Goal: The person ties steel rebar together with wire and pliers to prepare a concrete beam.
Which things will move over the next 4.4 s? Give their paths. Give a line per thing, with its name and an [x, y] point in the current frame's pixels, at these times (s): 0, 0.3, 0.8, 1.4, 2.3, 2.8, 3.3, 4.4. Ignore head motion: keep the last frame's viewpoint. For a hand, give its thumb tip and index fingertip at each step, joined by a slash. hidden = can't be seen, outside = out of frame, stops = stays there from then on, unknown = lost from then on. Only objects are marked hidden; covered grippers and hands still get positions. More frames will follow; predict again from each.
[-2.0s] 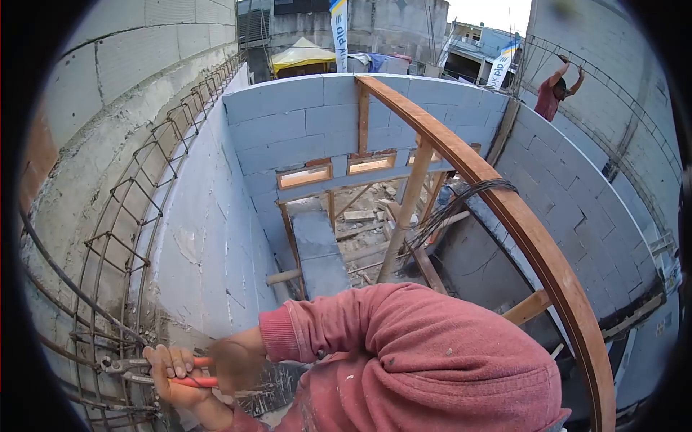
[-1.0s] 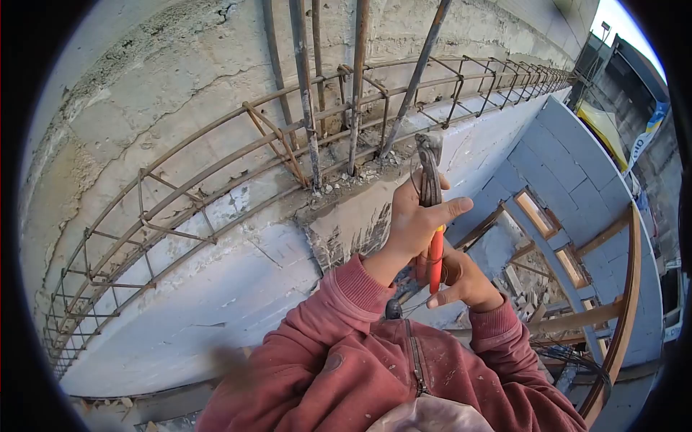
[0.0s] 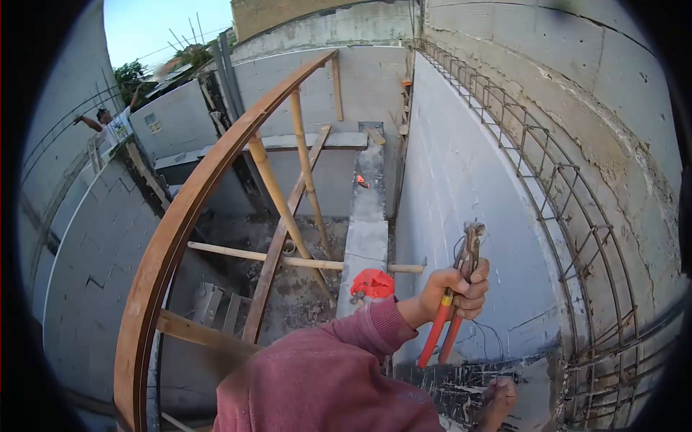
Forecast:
orange-handled pliers: [456, 289] [347, 249] [402, 273] [439, 258] [408, 174] [401, 138] hidden [325, 66]
piece of tie wire: [476, 324] [369, 283] [349, 246] [370, 216] [269, 107] [261, 92] hidden hidden
left hand: [470, 287]/[476, 281] [358, 215]/[363, 232] [396, 247]/[407, 253] [371, 220]/[379, 224] [268, 102]/[266, 100] [268, 93]/[267, 96] [287, 79]/[283, 80] [276, 82]/[274, 87]
right hand: [503, 381]/[493, 384] [430, 336]/[438, 317] [389, 287]/[394, 267] [428, 259]/[426, 260] [408, 179]/[410, 180] [405, 137]/[409, 140] [399, 134]/[403, 136] [328, 68]/[325, 65]

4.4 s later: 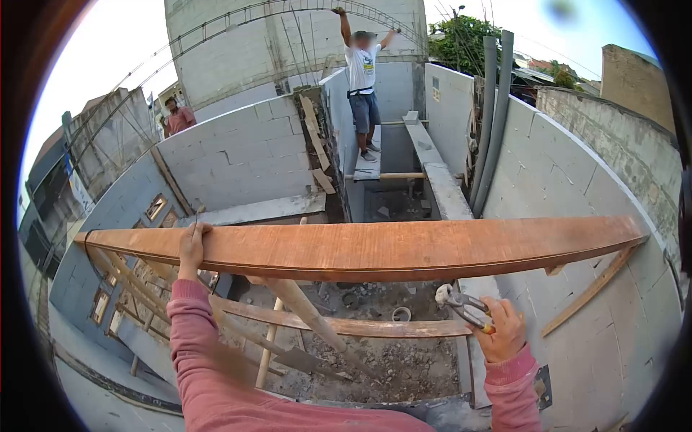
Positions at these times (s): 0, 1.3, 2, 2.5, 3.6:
orange-handled pliers: [467, 308] [464, 233] stops
long steel rebar cage: [249, 14] [249, 14] [249, 14] [249, 14] [68, 136]
left hand: [199, 223]/[208, 225] [165, 228]/[169, 221] [181, 231]/[187, 229] [159, 234]/[164, 233] [157, 243]/[164, 237]
right hand: [471, 323]/[486, 300] [393, 251]/[422, 207] [105, 181]/[89, 166] [88, 207]/[76, 196] [64, 144]/[66, 132]

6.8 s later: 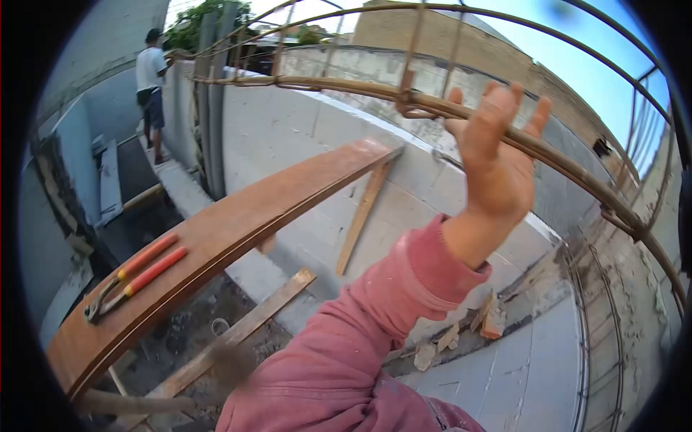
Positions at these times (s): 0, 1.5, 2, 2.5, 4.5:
long steel rebar cage: [432, 65] hidden [383, 15] outside hidden

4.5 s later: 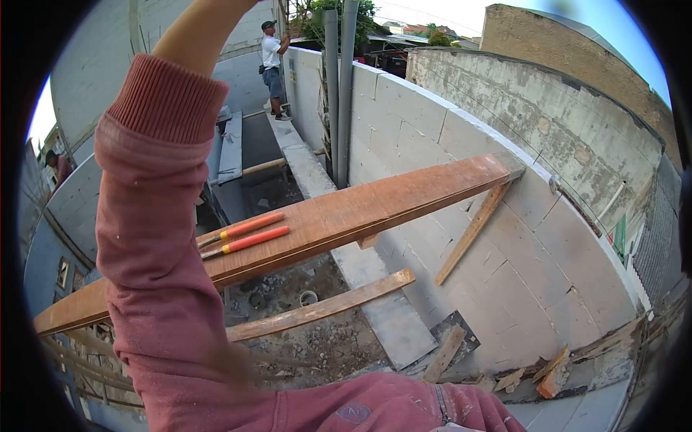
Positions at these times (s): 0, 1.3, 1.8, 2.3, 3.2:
long steel rebar cage: hidden outside outside [439, 0] hidden
metal-handled hammer: [575, 205] [575, 205] [575, 205] [575, 205] [473, 334]

